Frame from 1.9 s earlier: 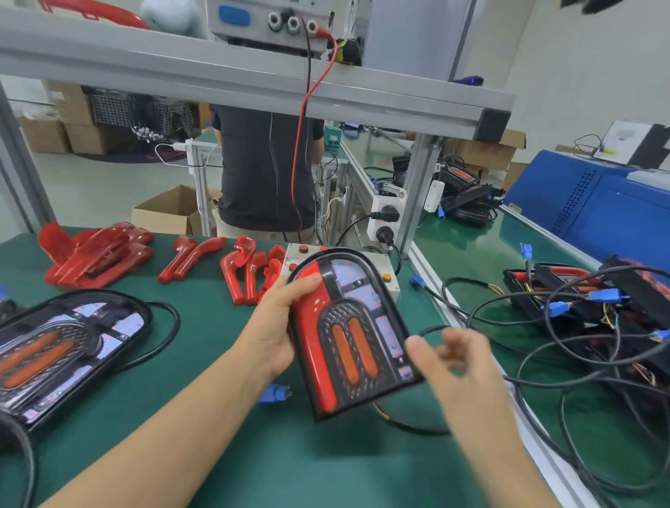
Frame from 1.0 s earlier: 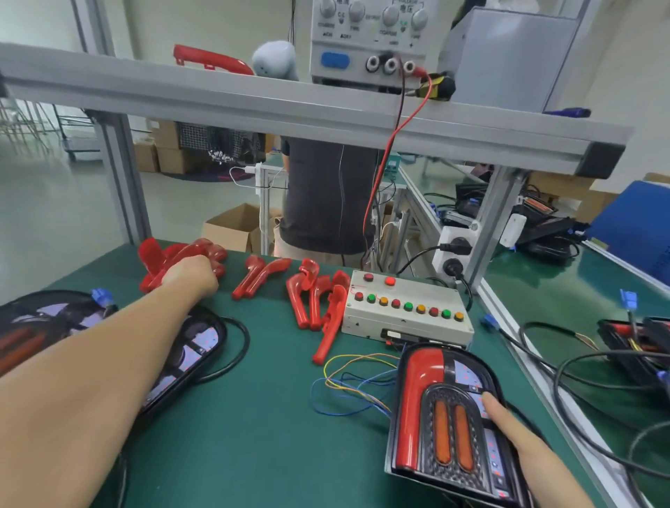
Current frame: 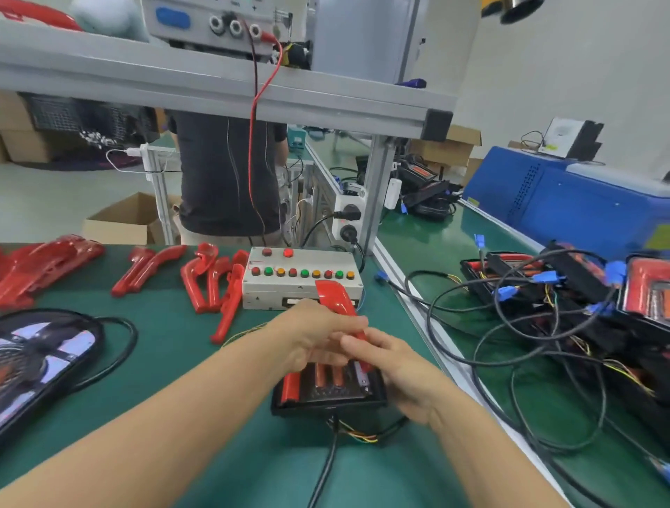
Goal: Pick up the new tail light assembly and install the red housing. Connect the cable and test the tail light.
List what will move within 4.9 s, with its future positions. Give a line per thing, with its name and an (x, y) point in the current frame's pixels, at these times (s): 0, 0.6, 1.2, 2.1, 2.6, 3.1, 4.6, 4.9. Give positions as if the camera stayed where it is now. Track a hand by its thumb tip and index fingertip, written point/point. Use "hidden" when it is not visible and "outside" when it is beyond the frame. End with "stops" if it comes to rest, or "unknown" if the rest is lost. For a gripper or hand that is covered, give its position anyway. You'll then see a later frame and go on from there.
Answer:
black tail light with cable and blue plug: (330, 375) (327, 361) (322, 362) (322, 361) (434, 288) (463, 228) (404, 356) (404, 356)
curved red plastic housing: (339, 306) (350, 287) (348, 328) (356, 351) (462, 307) (493, 241) (426, 353) (426, 353)
white test connector with coloured wires: hidden hidden hidden hidden hidden (300, 393) (300, 393) (296, 371)
left hand: (372, 325)/(363, 335) (311, 292)/(308, 300) (319, 285)/(314, 294) (336, 295)/(344, 285) (355, 457)/(322, 409) (303, 426)/(283, 413) (286, 355)/(322, 305) (281, 367)/(293, 367)
right hand: (332, 346)/(329, 340) (364, 327)/(354, 322) (354, 354)/(343, 314) (346, 373)/(334, 355) (493, 275)/(442, 267) (523, 198)/(469, 211) (324, 324)/(323, 316) (315, 345)/(305, 343)

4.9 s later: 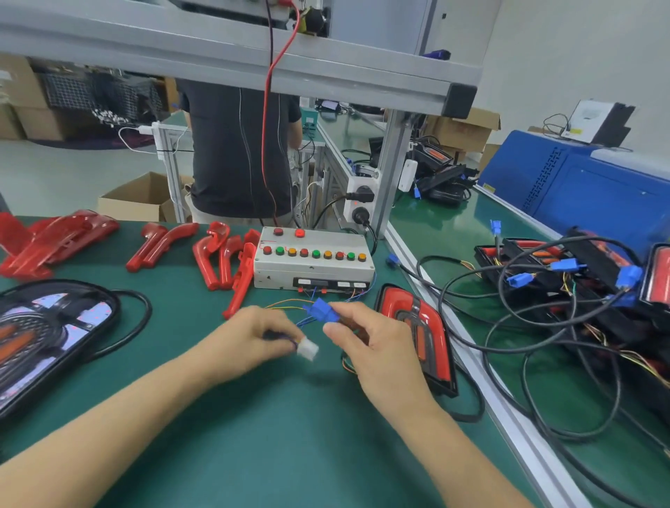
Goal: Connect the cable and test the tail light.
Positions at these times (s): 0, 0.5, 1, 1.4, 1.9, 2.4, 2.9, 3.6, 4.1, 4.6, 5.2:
black tail light with cable and blue plug: (419, 337) (419, 337) (419, 337) (414, 334) (408, 300) (398, 306) (420, 308) (419, 308) (414, 308) (413, 309) (405, 325)
curved red plastic housing: (438, 335) (438, 335) (438, 335) (438, 328) (434, 303) (425, 304) (450, 312) (447, 313) (442, 312) (443, 313) (434, 318)
white test connector with coloured wires: (307, 349) (289, 323) (283, 345) (272, 354) (272, 354) (272, 354) hidden hidden hidden hidden (268, 353)
left hand: (292, 344)/(304, 345) (285, 320)/(292, 326) (281, 344)/(288, 345) (290, 305)/(307, 281) (253, 280)/(266, 239) (256, 269)/(270, 240) (338, 285)/(352, 243) (360, 287)/(348, 247) (340, 284)/(349, 249) (334, 274)/(352, 248) (272, 351)/(316, 326)
right hand: (327, 323)/(317, 321) (309, 318)/(324, 348) (440, 304)/(457, 324) (406, 335)/(427, 362) (439, 305)/(415, 294) (434, 310)/(409, 297) (459, 320)/(429, 309) (457, 315)/(423, 304) (457, 312)/(423, 296) (458, 312)/(421, 300) (429, 313)/(420, 322)

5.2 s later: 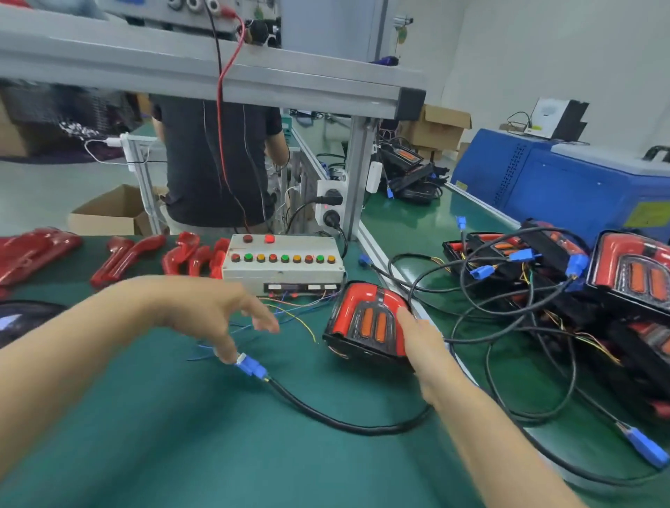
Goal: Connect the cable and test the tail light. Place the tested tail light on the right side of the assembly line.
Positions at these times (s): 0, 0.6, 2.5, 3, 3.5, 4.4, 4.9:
black tail light with cable and blue plug: (371, 323) (373, 326) (566, 226) hidden hidden hidden hidden
black tail light with cable and blue plug: (19, 319) (19, 319) (19, 319) (19, 319) (19, 319) (3, 180) (340, 292)
white test connector with coloured wires: (240, 360) (247, 341) hidden (276, 380) stops
left hand: (236, 358)/(282, 331) (252, 350)/(256, 341) (340, 375)/(346, 332) unknown
right hand: (395, 309)/(389, 320) (257, 346)/(267, 367) (604, 215)/(633, 216) unknown

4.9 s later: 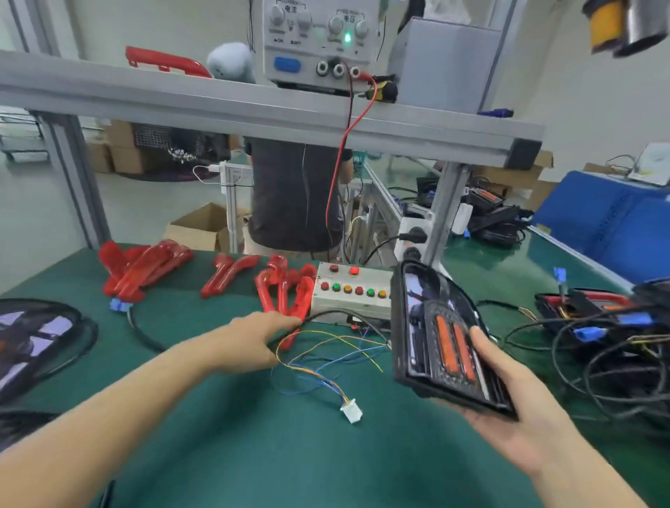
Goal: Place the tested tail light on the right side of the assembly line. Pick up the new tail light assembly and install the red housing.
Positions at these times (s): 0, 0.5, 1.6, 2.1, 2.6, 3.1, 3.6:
black tail light with cable and blue plug: (450, 340) (433, 393) (442, 410) (438, 404) (431, 403) (444, 393) (434, 388)
curved red plastic housing: (300, 306) (302, 293) (409, 236) (472, 335) (442, 380) (409, 379) (415, 388)
left hand: (274, 360)/(303, 324) (304, 283)/(299, 299) (412, 262)/(406, 261) (400, 340)/(383, 352) (403, 332)/(416, 331) (403, 325)/(415, 327) (405, 336)/(408, 323)
right hand: (467, 335)/(436, 330) (440, 384)/(430, 395) (399, 321)/(395, 291) (476, 371)/(471, 377) (448, 423)/(454, 399) (429, 442)/(430, 411) (425, 451)/(430, 418)

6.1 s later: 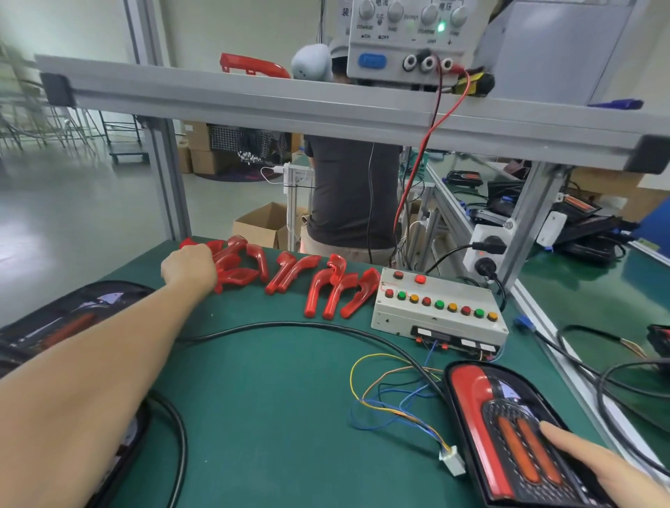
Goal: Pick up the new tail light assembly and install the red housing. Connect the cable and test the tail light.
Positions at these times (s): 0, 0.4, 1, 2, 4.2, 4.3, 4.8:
black tail light with cable and blue plug: hidden (525, 438) (545, 445) (445, 406) hidden hidden hidden
curved red plastic housing: hidden (486, 422) (505, 422) (406, 401) hidden hidden hidden
curved red plastic housing: (194, 249) (300, 200) (551, 334) (469, 374) hidden hidden hidden
left hand: (200, 284)/(199, 276) (283, 229)/(288, 228) (479, 324)/(476, 336) (435, 320)/(429, 321) unknown

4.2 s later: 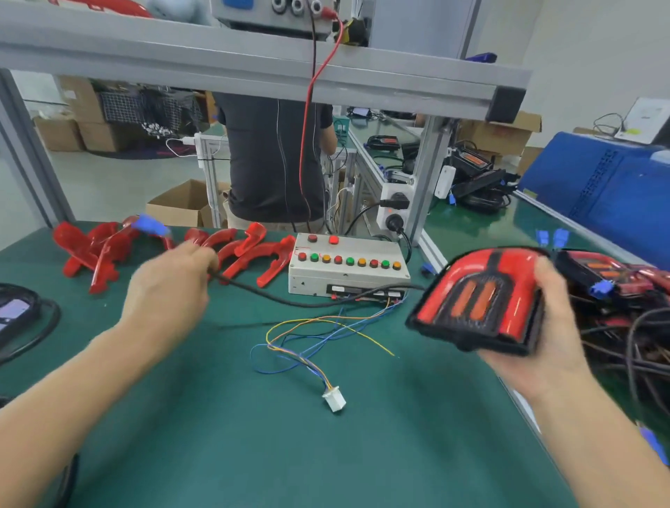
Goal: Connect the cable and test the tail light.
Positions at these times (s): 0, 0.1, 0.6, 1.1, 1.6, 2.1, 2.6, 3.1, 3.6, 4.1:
black tail light with cable and blue plug: hidden hidden hidden (466, 350) (466, 350) (466, 350) (466, 350) (523, 301) (421, 345) (416, 347)
curved red plastic housing: hidden hidden hidden (438, 327) (438, 327) (438, 327) (436, 333) (489, 275) (390, 332) (384, 334)
curved red plastic housing: hidden hidden hidden hidden (492, 350) (492, 350) (497, 361) (559, 294) (453, 337) (449, 340)
white test connector with coloured wires: (334, 399) (334, 399) (334, 399) (335, 399) (326, 311) (326, 320) (324, 320) (366, 356) (367, 347) hidden

